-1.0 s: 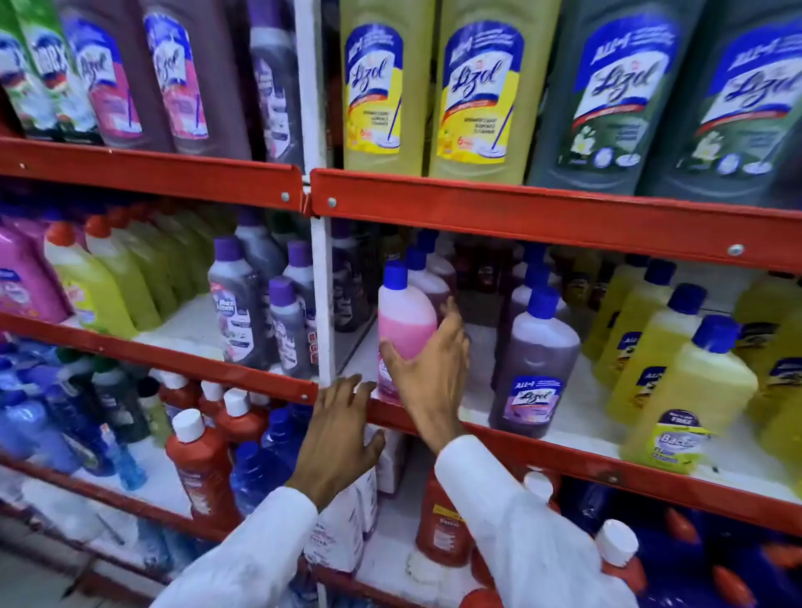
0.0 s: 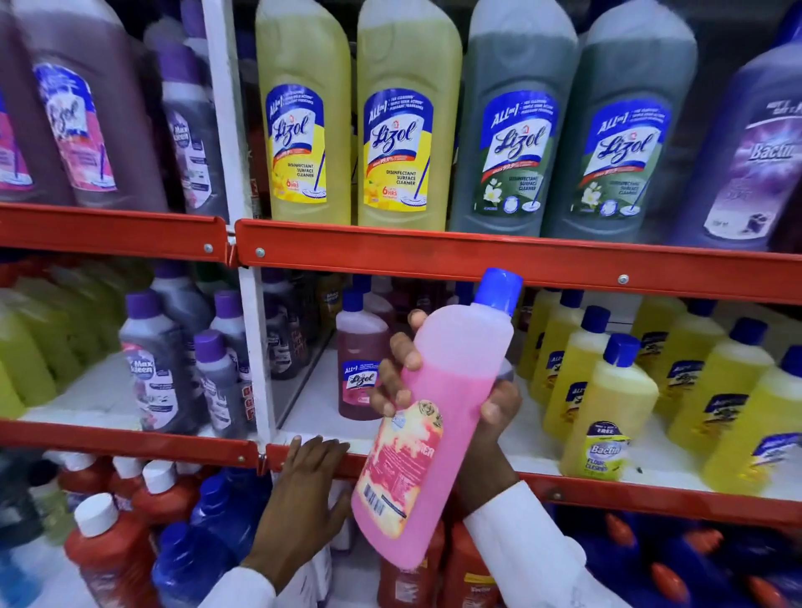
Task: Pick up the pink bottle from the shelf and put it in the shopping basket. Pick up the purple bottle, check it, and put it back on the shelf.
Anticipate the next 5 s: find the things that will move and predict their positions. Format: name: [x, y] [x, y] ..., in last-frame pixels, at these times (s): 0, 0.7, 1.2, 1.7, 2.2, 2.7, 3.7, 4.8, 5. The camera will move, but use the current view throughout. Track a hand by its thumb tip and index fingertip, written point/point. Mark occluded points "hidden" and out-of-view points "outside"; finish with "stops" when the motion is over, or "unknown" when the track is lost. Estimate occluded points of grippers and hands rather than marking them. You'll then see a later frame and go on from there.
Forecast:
pink bottle with blue cap: [432, 420] [488, 449] outside outside outside stops
purple Lizol bottle: [504, 374] [504, 374] [504, 374] [504, 374] [504, 374] [495, 394] [593, 380] [477, 397] [477, 397]
left hand: [356, 491]/[351, 453] [414, 547]/[399, 447] outside outside outside [430, 504]/[423, 454] [428, 497]/[429, 455] [458, 502]/[449, 458] [531, 508]/[531, 471]
right hand: [458, 388]/[394, 317] [452, 458]/[506, 389] outside/[558, 603] outside outside [438, 414]/[503, 387] [531, 392]/[586, 355] [506, 417]/[544, 395] [593, 435]/[640, 428]

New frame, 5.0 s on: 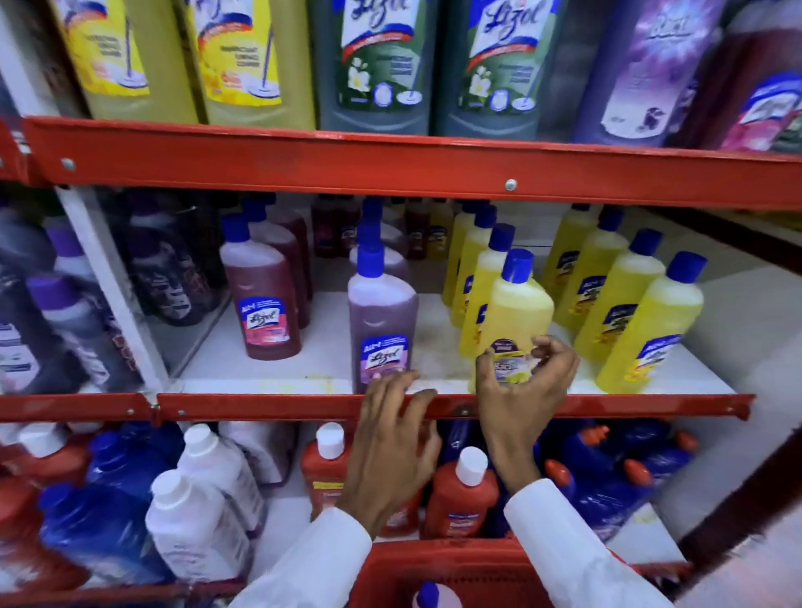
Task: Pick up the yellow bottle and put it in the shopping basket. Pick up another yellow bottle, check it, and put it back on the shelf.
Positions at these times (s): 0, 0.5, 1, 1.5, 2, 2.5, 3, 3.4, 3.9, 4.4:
yellow Bactin bottle: [514, 321] [557, 317] [651, 343] [612, 347] [552, 540] outside outside outside hidden hidden
yellow Lizol bottle: [652, 327] [652, 327] [652, 327] [652, 327] [652, 327] [652, 327] [652, 327] [652, 327] [679, 325] [759, 327]
left hand: [430, 427]/[432, 393] [458, 433]/[461, 391] [459, 434]/[465, 394] [482, 444]/[476, 386] outside/[539, 567] outside [519, 593]/[529, 570] [579, 432]/[558, 387] [579, 426]/[549, 387] [575, 429]/[549, 389]
right hand: [491, 353]/[533, 342] [526, 323]/[549, 303] [662, 348]/[580, 289] [560, 354]/[614, 314] [554, 569]/[563, 501] outside/[529, 598] [582, 590]/[565, 553] [639, 395]/[689, 362] [652, 337]/[679, 309] [741, 344]/[695, 304]

